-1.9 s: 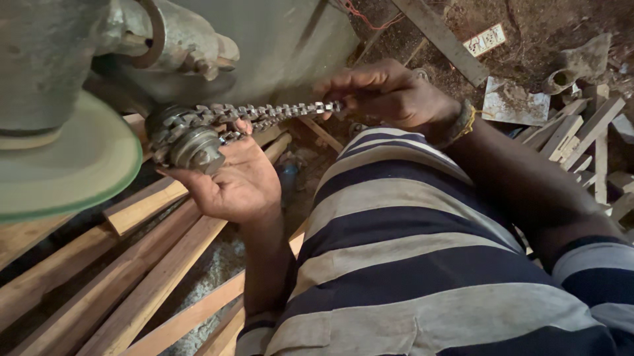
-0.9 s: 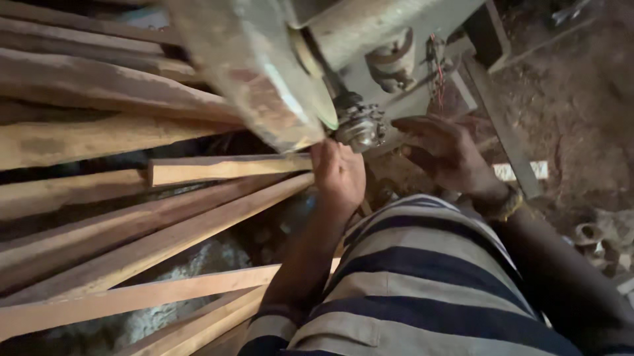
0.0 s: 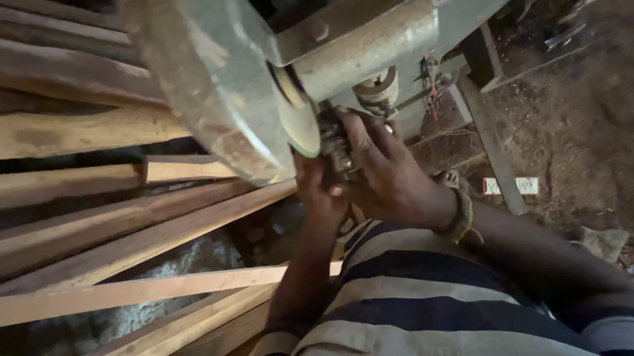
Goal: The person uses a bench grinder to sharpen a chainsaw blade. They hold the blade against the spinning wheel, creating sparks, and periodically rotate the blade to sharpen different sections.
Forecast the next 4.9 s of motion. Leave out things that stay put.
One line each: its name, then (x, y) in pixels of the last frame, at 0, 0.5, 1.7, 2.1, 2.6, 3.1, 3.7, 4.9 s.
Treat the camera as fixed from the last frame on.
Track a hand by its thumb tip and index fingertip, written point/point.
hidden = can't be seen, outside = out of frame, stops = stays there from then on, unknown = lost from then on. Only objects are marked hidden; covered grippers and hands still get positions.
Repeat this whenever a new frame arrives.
metal chainsaw chain: (335, 143) (327, 138) (327, 135) (326, 131) (326, 131) (326, 132) (328, 134) (328, 138)
left hand: (309, 154)/(314, 125) (328, 154)/(323, 133) (326, 150)/(324, 130) (319, 146)/(311, 123) (346, 151)/(325, 129) (314, 149)/(313, 127) (305, 148)/(317, 128) (307, 155)/(314, 128)
right hand: (335, 189)/(352, 116) (331, 185)/(344, 105) (338, 179)/(341, 106) (342, 178)/(342, 105) (342, 178)/(340, 103) (340, 183)/(337, 110) (338, 178)/(339, 105) (342, 189)/(344, 115)

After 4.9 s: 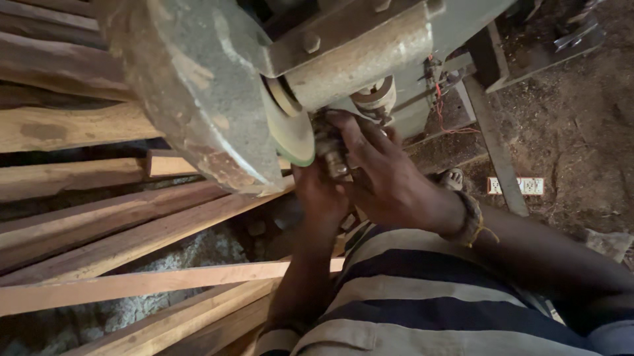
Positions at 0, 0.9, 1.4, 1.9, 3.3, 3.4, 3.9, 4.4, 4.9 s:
left hand: (307, 153)/(314, 125) (317, 166)/(309, 133) (317, 160)/(310, 130) (322, 161)/(319, 131) (350, 165)/(325, 143) (350, 164)/(329, 143) (350, 158)/(326, 138) (349, 158)/(329, 135) (334, 158)/(323, 134)
right hand: (341, 188)/(344, 114) (349, 196)/(355, 131) (341, 191)/(349, 120) (336, 185)/(341, 108) (343, 183)/(339, 111) stops

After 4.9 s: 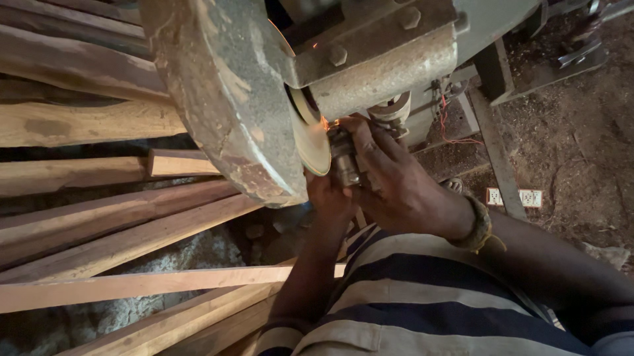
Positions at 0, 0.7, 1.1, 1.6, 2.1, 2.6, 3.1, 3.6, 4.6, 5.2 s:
metal chainsaw chain: (340, 137) (346, 146) (351, 145) (345, 150) (339, 142) (340, 143) (338, 146) (343, 145) (341, 144) (351, 155)
left hand: (340, 163)/(330, 139) (350, 170)/(329, 142) (343, 176)/(329, 154) (343, 169)/(338, 151) (329, 166)/(333, 137) (347, 164)/(341, 140) (344, 159)/(340, 136) (352, 157)/(344, 135) (354, 154)/(342, 131) (369, 184)/(351, 166)
right hand: (345, 190)/(356, 120) (349, 200)/(364, 132) (361, 196)/(379, 130) (356, 211)/(362, 135) (347, 203)/(353, 124) (339, 200)/(348, 124) (340, 201)/(344, 125) (343, 199)/(347, 121) (341, 202)/(357, 125) (362, 209)/(379, 136)

